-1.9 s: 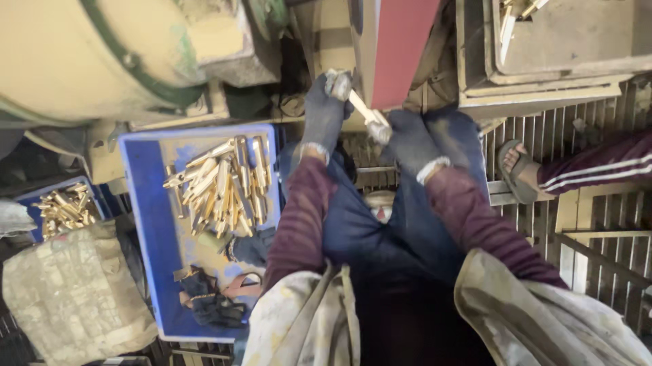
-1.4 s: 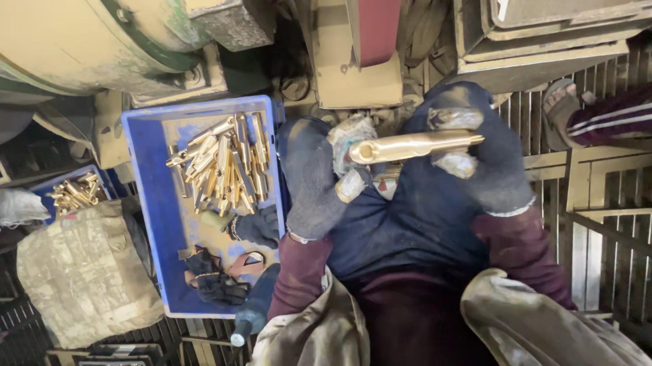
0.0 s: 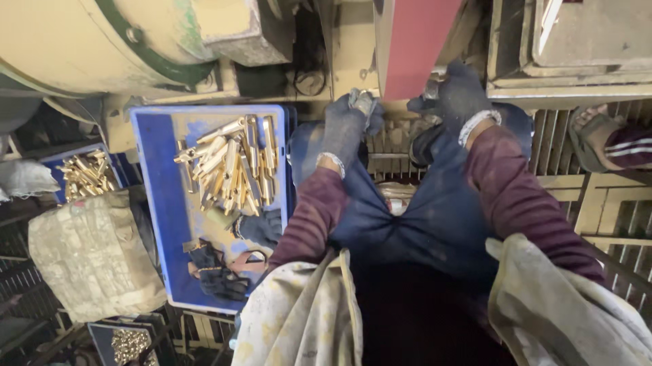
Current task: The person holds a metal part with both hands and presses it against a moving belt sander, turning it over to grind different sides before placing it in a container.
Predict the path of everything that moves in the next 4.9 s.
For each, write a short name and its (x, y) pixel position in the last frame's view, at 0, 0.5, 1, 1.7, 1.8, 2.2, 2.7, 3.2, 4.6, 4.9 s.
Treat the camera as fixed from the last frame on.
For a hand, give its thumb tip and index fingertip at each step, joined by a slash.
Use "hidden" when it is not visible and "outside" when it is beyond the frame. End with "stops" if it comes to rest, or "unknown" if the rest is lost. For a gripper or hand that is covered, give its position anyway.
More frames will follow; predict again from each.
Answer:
brass lever handle: (397, 96) (416, 87) (430, 89) (433, 99) (441, 153) (398, 122) (406, 120) (416, 205) (420, 198) (299, 200)
left hand: (369, 93)/(376, 98) (379, 93)/(385, 99) (391, 96)/(396, 100) (392, 123)/(394, 120) (394, 178)/(397, 148) (389, 120)/(384, 98) (382, 105)/(392, 96) (409, 249)/(422, 222) (422, 220)/(436, 181) (311, 211)/(313, 188)
right hand: (421, 103)/(423, 73) (432, 98)/(433, 82) (441, 105)/(438, 94) (446, 136)/(470, 106) (451, 178)/(452, 164) (378, 170)/(374, 130) (396, 134)/(391, 123) (381, 262)/(384, 244) (399, 260)/(392, 237) (451, 213)/(452, 185)

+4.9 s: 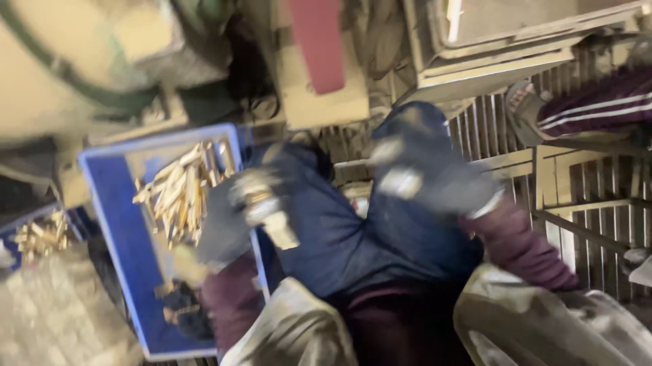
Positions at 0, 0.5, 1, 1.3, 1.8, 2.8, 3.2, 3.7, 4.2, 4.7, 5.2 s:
brass lever handle: (271, 213) (233, 225) (202, 234) stops
brass lever handle: hidden hidden (501, 71) (360, 192) (328, 101) (370, 168) (353, 91) (351, 86) (350, 82) (350, 82) (359, 81)
left hand: (272, 206)/(271, 185) (207, 171)/(199, 167) (326, 179)/(326, 163) (319, 182)/(327, 172) (308, 88)/(298, 77) (333, 177)/(323, 148) (315, 112)/(315, 97) (319, 101)/(324, 102) (318, 93)/(325, 95) (320, 95)/(327, 98) (327, 94)/(333, 92)
right hand: (397, 183)/(392, 157) outside (558, 92)/(541, 81) (384, 180)/(381, 169) (344, 127)/(347, 105) (392, 165)/(393, 140) (372, 95)/(373, 72) (366, 80)/(368, 70) (375, 84)/(368, 67) (365, 76)/(365, 65) (384, 95)/(391, 75)

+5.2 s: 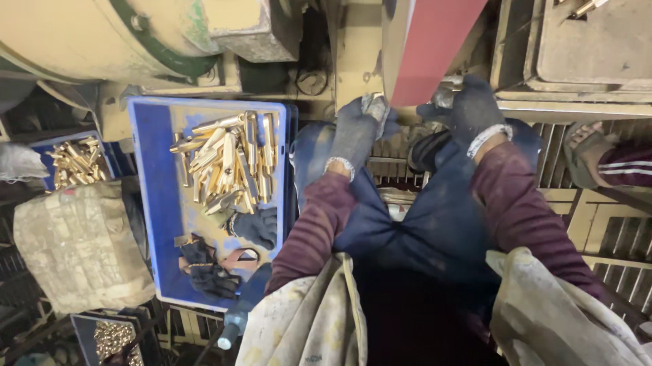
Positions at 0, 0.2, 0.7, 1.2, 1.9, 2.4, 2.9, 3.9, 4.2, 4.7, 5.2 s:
brass lever handle: (418, 94) (438, 110) (447, 103) (429, 105) (399, 162) (397, 147) (400, 212) (393, 143) (411, 128) (294, 220) hidden
left hand: (381, 105)/(387, 103) (388, 121)/(393, 121) (400, 116)/(404, 119) (392, 111)/(396, 118) (389, 157)/(385, 138) (383, 118)/(389, 120) (401, 206)/(401, 178) (383, 119)/(389, 122) (402, 114)/(411, 106) (297, 204)/(282, 191) (262, 166)/(261, 162)
right hand: (439, 112)/(452, 93) (451, 115)/(461, 94) (458, 104)/(472, 88) (438, 119)/(463, 95) (392, 202)/(395, 151) (389, 154)/(381, 144) (387, 228)/(397, 201) (384, 152)/(380, 145) (410, 157)/(414, 138) (449, 234)/(439, 213) outside

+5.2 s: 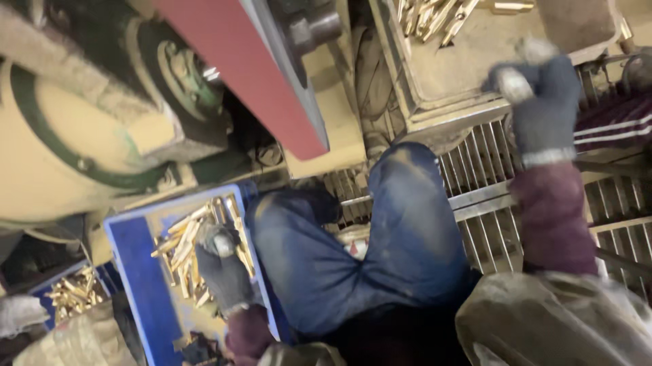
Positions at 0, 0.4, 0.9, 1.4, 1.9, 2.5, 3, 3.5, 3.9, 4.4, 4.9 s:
brass lever handle: hidden hidden (477, 109) (347, 263) (315, 159) (318, 161) (356, 223) (343, 151) (342, 137) (339, 142) (351, 140)
left hand: (222, 237)/(223, 234) (267, 206)/(262, 198) (255, 224)/(254, 208) (343, 273)/(324, 229) (296, 156)/(281, 133) (301, 145)/(302, 142) (317, 243)/(298, 215) (310, 172)/(312, 161) (310, 160)/(313, 151) (309, 159)/(315, 158) (322, 158)/(327, 157)
right hand: (500, 76)/(513, 51) (413, 20)/outside (459, 134)/(454, 122) (349, 274)/(356, 253) (331, 183)/(334, 170) (335, 189)/(339, 178) (376, 211)/(375, 193) (354, 149)/(357, 133) (355, 138)/(359, 122) (359, 135)/(361, 127) (361, 146)/(364, 130)

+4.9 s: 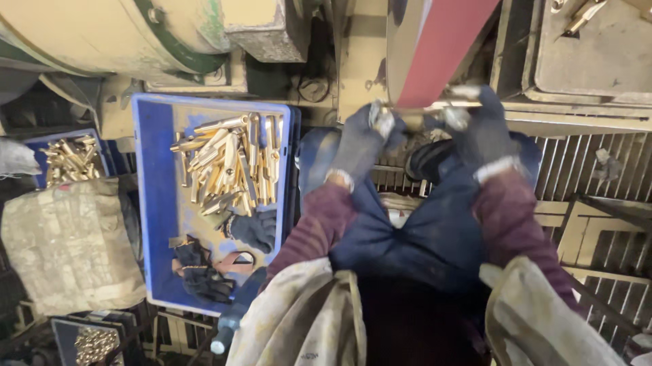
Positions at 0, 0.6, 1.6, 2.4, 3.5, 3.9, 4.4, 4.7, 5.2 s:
brass lever handle: (430, 106) (446, 120) (406, 167) (407, 149) (396, 157) (407, 148) (332, 251) (242, 208) hidden
left hand: (389, 116)/(393, 116) (403, 127)/(409, 128) (394, 162)/(392, 140) (395, 129)/(404, 131) (391, 129)/(397, 126) (403, 126)/(406, 124) (332, 228)/(338, 212) (249, 181)/(235, 179) (243, 174)/(237, 171)
right hand: (439, 116)/(449, 98) (459, 129)/(471, 108) (393, 205)/(393, 161) (402, 164)/(393, 158) (382, 172)/(378, 161) (399, 176)/(393, 164) (405, 268)/(400, 238) (624, 58)/(640, 45) outside

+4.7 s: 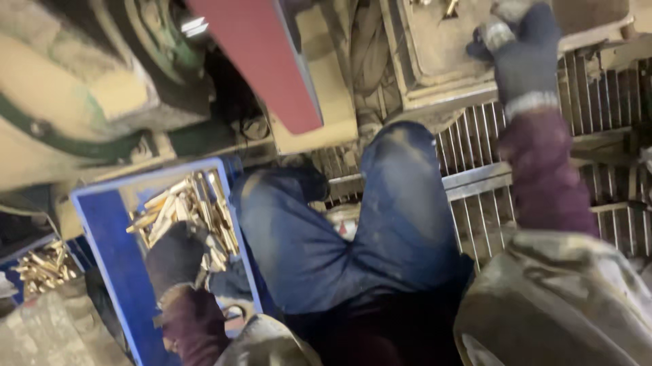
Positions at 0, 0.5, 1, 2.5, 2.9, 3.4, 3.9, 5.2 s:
brass lever handle: hidden hidden (399, 208) (311, 126) (345, 166) (338, 119) (343, 129) (352, 115)
left hand: (206, 227)/(194, 229) (202, 222)/(198, 221) (306, 224)/(301, 200) (289, 105)/(294, 116) (304, 187)/(299, 166) (306, 139)/(309, 133) (307, 147)/(311, 141) (319, 133)/(327, 135)
right hand: (484, 25)/(492, 11) outside (412, 188)/(396, 179) (342, 152)/(331, 140) (364, 172)/(364, 143) (351, 115)/(349, 100) (356, 128)/(359, 109) (364, 119)/(370, 100)

